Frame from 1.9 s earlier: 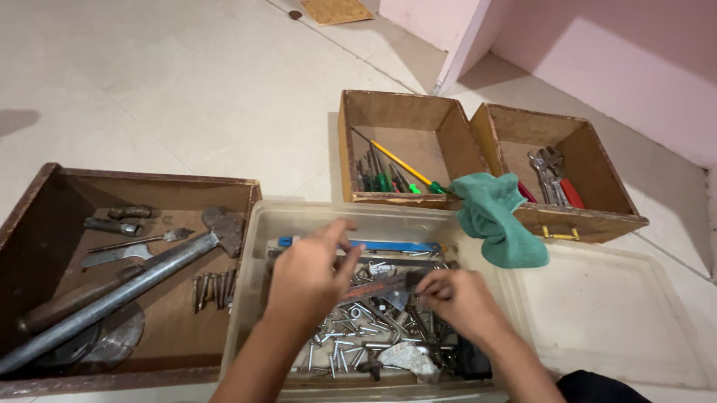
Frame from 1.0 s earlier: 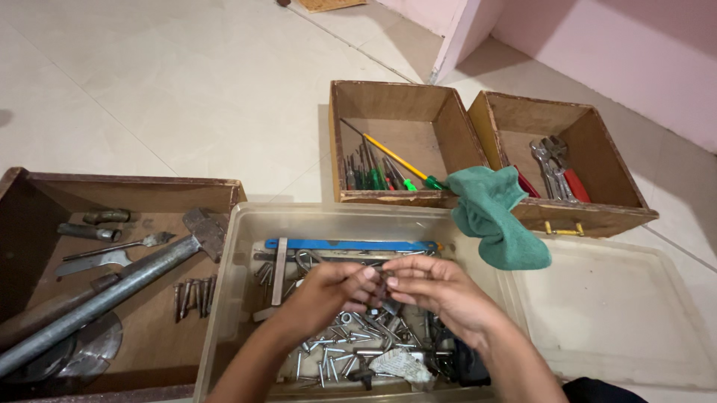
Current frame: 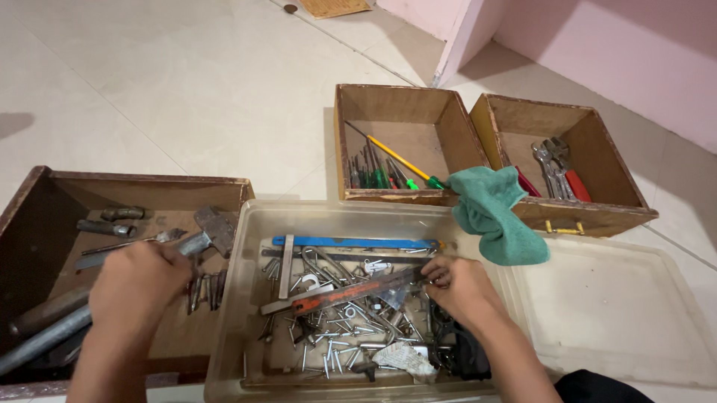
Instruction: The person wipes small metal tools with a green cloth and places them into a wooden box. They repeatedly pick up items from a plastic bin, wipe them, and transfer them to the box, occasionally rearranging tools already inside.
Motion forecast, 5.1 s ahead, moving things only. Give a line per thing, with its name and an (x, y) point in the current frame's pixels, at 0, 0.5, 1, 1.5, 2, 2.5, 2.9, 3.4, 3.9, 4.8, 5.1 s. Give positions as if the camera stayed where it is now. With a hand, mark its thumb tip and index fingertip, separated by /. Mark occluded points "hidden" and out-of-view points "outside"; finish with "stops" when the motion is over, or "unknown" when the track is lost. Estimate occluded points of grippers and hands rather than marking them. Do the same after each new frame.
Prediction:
dark steel bolt: hidden hidden hidden (397, 263) (231, 248) hidden hidden hidden hidden hidden hidden
thick rusty bolt: hidden hidden hidden hidden hidden hidden hidden hidden hidden (206, 241) (180, 275)
left hand: (177, 259)/(171, 265) (177, 281)/(149, 278) (173, 273)/(153, 277) (202, 254)/(189, 244) (238, 264)/(236, 242) (170, 277)/(173, 279) (168, 275)/(164, 269) (185, 257)/(168, 238) (215, 258)/(205, 225) (224, 261)/(234, 235) (199, 277)/(201, 271)
right hand: (427, 290)/(425, 273) (425, 293)/(423, 280) (425, 294)/(423, 282) (385, 270)/(383, 258) (233, 244)/(235, 227) (344, 313)/(349, 300) (346, 338)/(346, 320) (416, 286)/(413, 276) (461, 286)/(453, 269) (221, 235)/(232, 220) (238, 281)/(256, 267)

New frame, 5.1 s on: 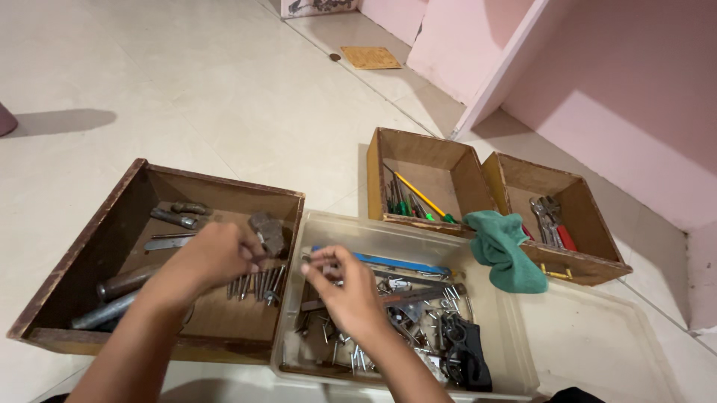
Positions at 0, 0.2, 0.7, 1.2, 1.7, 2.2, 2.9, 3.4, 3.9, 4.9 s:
thick rusty bolt: (255, 257) (254, 267) (252, 288) (250, 307) (231, 328) stops
thin steel bolt: hidden hidden hidden hidden hidden hidden (449, 279) (321, 242) (255, 251) (252, 318)
left hand: (262, 264)/(261, 259) (248, 271)/(244, 267) (252, 272)/(248, 273) (250, 268)/(248, 270) (251, 257)/(261, 251) (255, 258)/(262, 253) (267, 264)/(268, 255) (307, 241)/(310, 236) (255, 267)/(263, 258) (252, 251)/(250, 249)
right hand: (304, 269)/(314, 261) (311, 295)/(322, 284) (314, 320)/(321, 311) (331, 310)/(330, 302) (448, 301)/(448, 297) (465, 321)/(458, 311) (441, 284)/(449, 277) (330, 230)/(330, 228) (322, 241)/(325, 243) (386, 282)/(385, 280)

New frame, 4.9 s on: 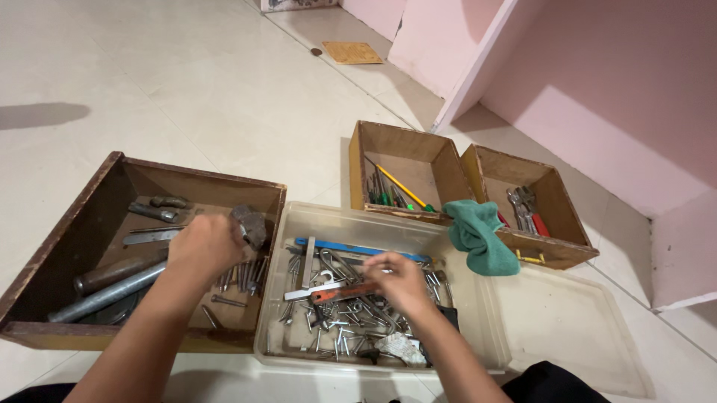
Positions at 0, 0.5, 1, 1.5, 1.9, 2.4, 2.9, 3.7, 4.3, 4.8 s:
long dark bolt: hidden hidden hidden hidden (381, 269) (281, 241) (226, 286) (228, 292) stops
black ring clamp: hidden hidden hidden hidden hidden hidden (436, 336) (439, 310) (388, 276) (373, 257)
white crumpled scrap: (400, 347) (400, 347) (400, 347) (400, 347) (400, 347) (400, 347) (400, 347) (400, 347) (400, 347) (398, 332)
left hand: (234, 242)/(232, 240) (285, 241)/(289, 220) (301, 239)/(310, 217) (317, 254)/(328, 229) (334, 272)/(345, 238) (272, 245)/(277, 244) (209, 271)/(210, 272) (251, 226)/(244, 214) (320, 251)/(326, 223) (332, 258)/(344, 236)
right hand: (368, 269)/(366, 268) (398, 295)/(394, 275) (443, 286)/(433, 270) (414, 317)/(413, 303) (394, 273)/(389, 268) (386, 263)/(381, 254) (395, 284)/(389, 275) (429, 326)/(438, 296) (387, 271)/(395, 251) (407, 348)/(399, 320)

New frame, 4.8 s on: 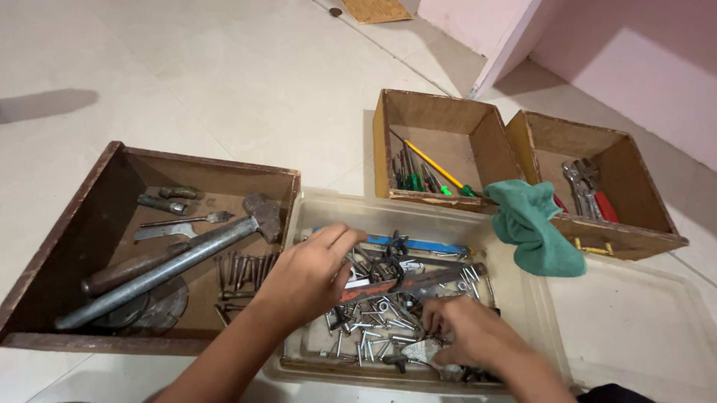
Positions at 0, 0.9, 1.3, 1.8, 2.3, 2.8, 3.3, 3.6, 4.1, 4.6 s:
white crumpled scrap: (426, 353) (386, 314) stops
rusty metal pin: hidden hidden (470, 329) (470, 287) (391, 267) (232, 285) hidden hidden hidden hidden
rusty nut: hidden hidden hidden hidden hidden hidden hidden (433, 330) (461, 308) (385, 283)
left hand: (346, 263)/(359, 237) (352, 260)/(361, 234) (349, 262)/(360, 232) (355, 263)/(367, 230) (381, 278)/(386, 265) (232, 272)/(242, 287) (237, 299)/(236, 310) (244, 236)/(237, 243) (315, 227)/(318, 214) (379, 269)/(383, 273)
right hand: (438, 360)/(429, 326) (471, 284)/(463, 273) (483, 324)/(468, 320) (444, 292)/(444, 280) (403, 274)/(397, 262) (425, 289)/(420, 274) (428, 297)/(430, 283) (435, 344)/(435, 325) (442, 322)/(443, 313) (403, 295)/(407, 270)

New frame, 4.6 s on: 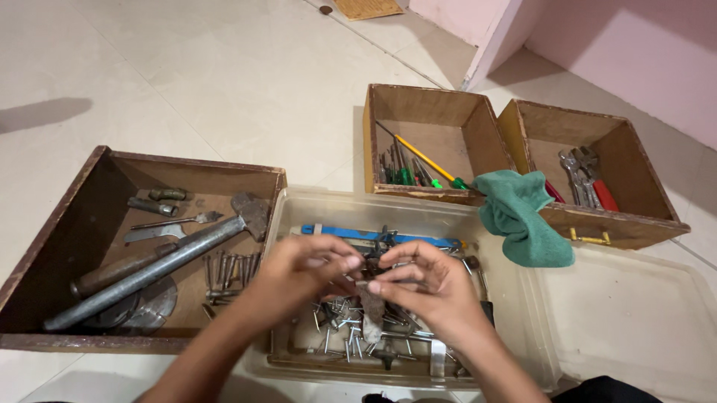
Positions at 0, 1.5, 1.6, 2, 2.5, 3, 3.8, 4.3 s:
black ring clamp: (381, 246) (381, 246) (381, 246) (390, 262) (385, 259) (365, 240) stops
white crumpled scrap: (372, 316) (372, 316) (372, 316) (386, 330) (368, 289) (360, 264) (348, 228) (342, 221)
rusty nut: (361, 278) (229, 308) stops
rusty orange saw blade: (368, 280) (368, 280) (368, 280) (371, 324) (377, 275) (382, 232) (391, 232) (365, 232)
small clear plastic bag: (413, 288) (413, 288) (413, 288) (413, 288) (413, 288) (413, 288) (430, 280) (465, 260)
left hand: (354, 263)/(360, 267) (242, 251)/(232, 251) (247, 243)/(240, 235) (331, 256)/(332, 240) (362, 292)/(360, 281) (329, 239)/(336, 233) (338, 238)/(340, 222) (350, 251)/(355, 239)
right hand: (380, 289)/(384, 263) (386, 303)/(375, 252) (385, 313)/(368, 260) (403, 333)/(392, 300) (380, 298)/(376, 280) (456, 251)/(458, 229) (438, 291)/(429, 274) (469, 269)/(460, 241)

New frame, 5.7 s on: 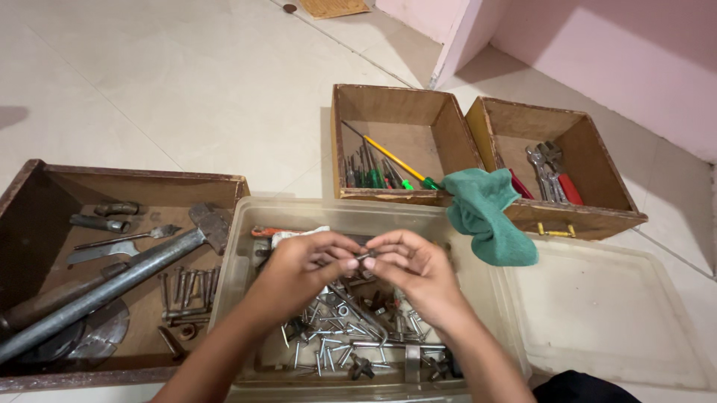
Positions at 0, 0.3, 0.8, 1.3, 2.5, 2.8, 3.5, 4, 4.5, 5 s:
small steel bolt: (363, 256) (289, 236) hidden hidden hidden hidden hidden hidden hidden hidden
thin metal nail: hidden hidden hidden hidden hidden hidden (342, 255) (224, 235) hidden hidden
left hand: (357, 267)/(360, 251) (293, 238)/(302, 234) (163, 254)/(160, 263) (184, 281)/(186, 283) (206, 260)/(203, 241) (209, 262)/(209, 245) (212, 242)/(210, 226) (223, 245)/(227, 245) (167, 261)/(161, 264) (171, 289)/(165, 279)
right hand: (371, 263)/(368, 245) (378, 259)/(379, 240) (365, 294)/(362, 282) (356, 301)/(357, 287) (344, 284)/(341, 280) (327, 281)/(329, 273) (330, 261)/(333, 257) (276, 241)/(280, 222) (299, 279)/(299, 275) (300, 293)/(310, 278)

